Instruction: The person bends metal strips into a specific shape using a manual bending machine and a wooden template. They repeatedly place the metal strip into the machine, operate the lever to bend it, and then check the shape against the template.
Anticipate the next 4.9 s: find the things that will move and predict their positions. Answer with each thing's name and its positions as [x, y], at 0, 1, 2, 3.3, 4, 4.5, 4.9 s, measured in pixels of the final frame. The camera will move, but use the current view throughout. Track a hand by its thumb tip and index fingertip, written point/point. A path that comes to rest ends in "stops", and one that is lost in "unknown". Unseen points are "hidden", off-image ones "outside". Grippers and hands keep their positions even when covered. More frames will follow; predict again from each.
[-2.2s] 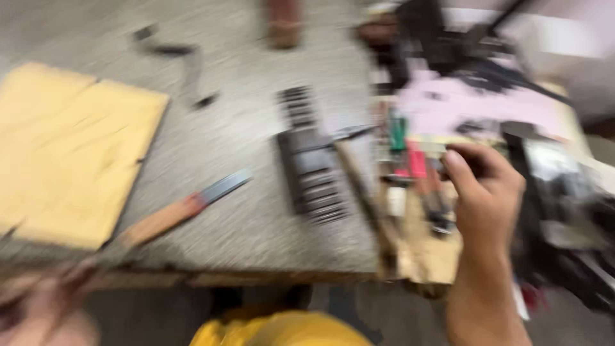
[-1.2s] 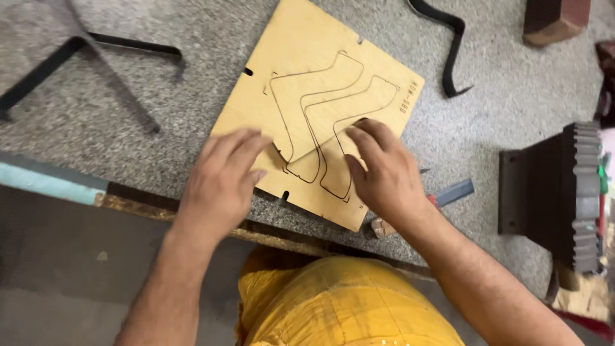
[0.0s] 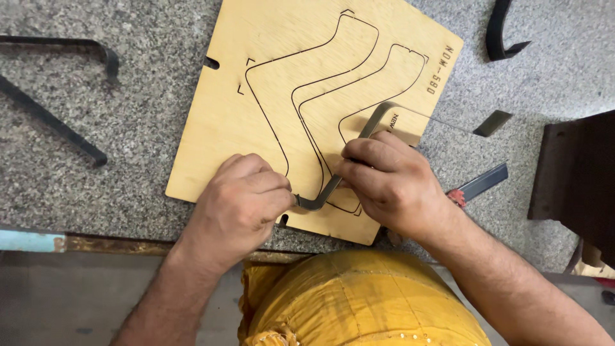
bent dark steel strip: [377, 115] [374, 112] outside outside outside outside outside
left hand: [279, 202]/[285, 203] [291, 203]/[301, 195] outside outside outside outside outside
right hand: [351, 175]/[339, 165] [349, 174]/[339, 160] outside outside outside outside outside

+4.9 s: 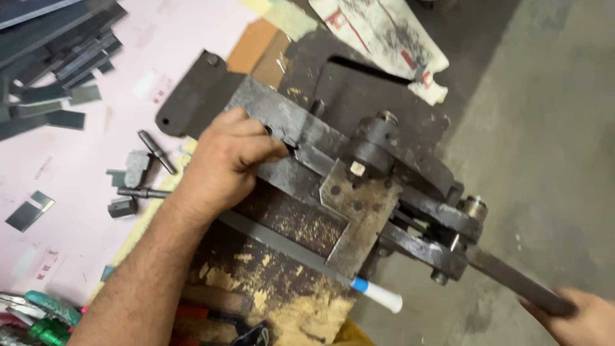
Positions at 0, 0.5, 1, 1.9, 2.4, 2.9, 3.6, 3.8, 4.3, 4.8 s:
bent dark steel strip: [327, 62] [313, 56] [318, 56] outside outside outside outside outside outside outside
left hand: [262, 161]/[279, 155] [255, 156]/[273, 154] [258, 152]/[279, 146] outside outside outside outside outside outside outside
right hand: [519, 297]/[545, 311] [517, 291]/[535, 293] [508, 274]/[526, 276] outside outside outside outside outside outside outside

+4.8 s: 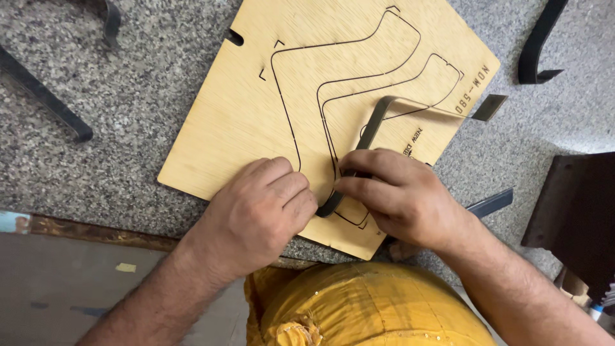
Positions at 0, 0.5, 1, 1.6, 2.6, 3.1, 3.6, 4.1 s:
bent dark steel strip: [381, 107] [470, 171] outside outside outside outside outside outside
left hand: [305, 217]/[299, 210] [380, 277]/[356, 224] outside outside outside outside outside outside
right hand: [371, 200]/[342, 184] [421, 225]/[427, 224] outside outside outside outside outside outside

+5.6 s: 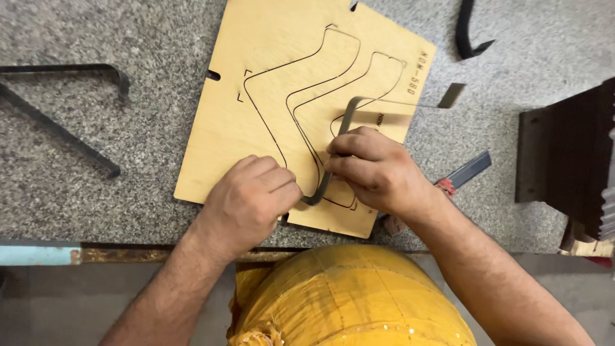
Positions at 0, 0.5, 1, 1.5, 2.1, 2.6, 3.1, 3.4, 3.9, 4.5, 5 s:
bent dark steel strip: [351, 108] [340, 98] [331, 98] [336, 93] [333, 96] [395, 90] [538, 226] [542, 215] outside outside outside
wooden-handled hammer: outside outside outside outside outside outside outside outside [590, 191] [579, 227] outside
left hand: [287, 198]/[287, 200] [296, 204]/[290, 202] [296, 199]/[292, 202] [302, 201]/[294, 204] [291, 194]/[297, 199] [364, 214]/[372, 215] [562, 307]/[576, 287] [563, 244]/[562, 236] outside outside outside
right hand: [335, 173]/[329, 164] [342, 172]/[326, 157] [338, 179]/[331, 159] [345, 183]/[348, 157] [359, 188]/[362, 169] [412, 228]/[399, 204] [518, 310]/[528, 298] outside [559, 218]/[574, 205] [566, 233]/[570, 208] outside

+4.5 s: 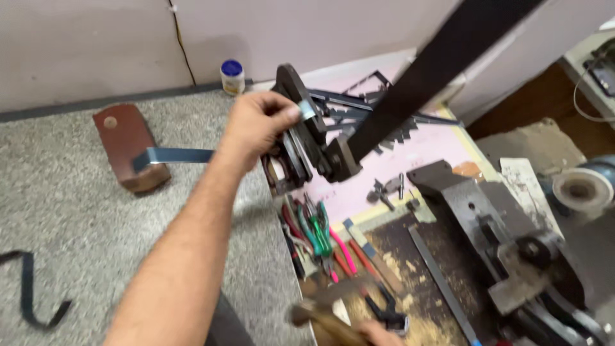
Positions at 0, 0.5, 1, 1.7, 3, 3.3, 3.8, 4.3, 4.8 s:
bent dark steel strip: [207, 156] [229, 141] [228, 137] [227, 134] outside outside outside outside outside
wooden-handled hammer: [336, 327] [391, 164] [349, 98] [346, 112] [315, 328] outside hidden hidden hidden
left hand: [299, 114]/[296, 115] [308, 117]/[303, 118] [308, 115]/[303, 114] [308, 113]/[304, 113] outside outside outside outside outside
right hand: [347, 336]/[341, 298] [393, 200]/[404, 165] [366, 144]/[359, 99] [372, 159]/[361, 125] outside/[345, 317] outside outside outside outside

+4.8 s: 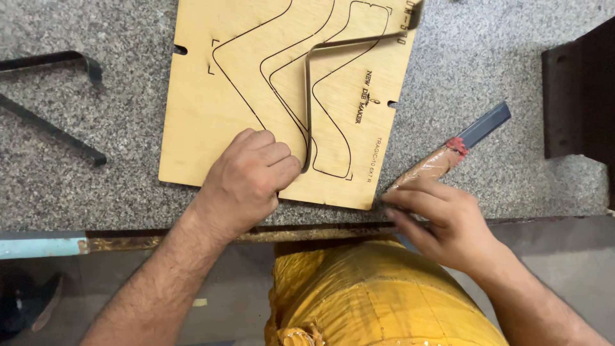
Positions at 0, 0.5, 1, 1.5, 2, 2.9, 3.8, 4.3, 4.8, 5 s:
bent dark steel strip: [309, 56] [298, 51] [293, 51] [296, 55] [322, 38] outside outside outside outside outside
left hand: [273, 174]/[285, 175] [276, 174]/[276, 176] [281, 171]/[273, 173] [278, 169]/[272, 171] [296, 181]/[312, 177] outside outside outside outside outside
right hand: [394, 213]/[390, 197] [324, 177]/[315, 165] [318, 173]/[308, 161] [317, 182]/[308, 164] [415, 197]/[410, 176] outside outside outside outside outside

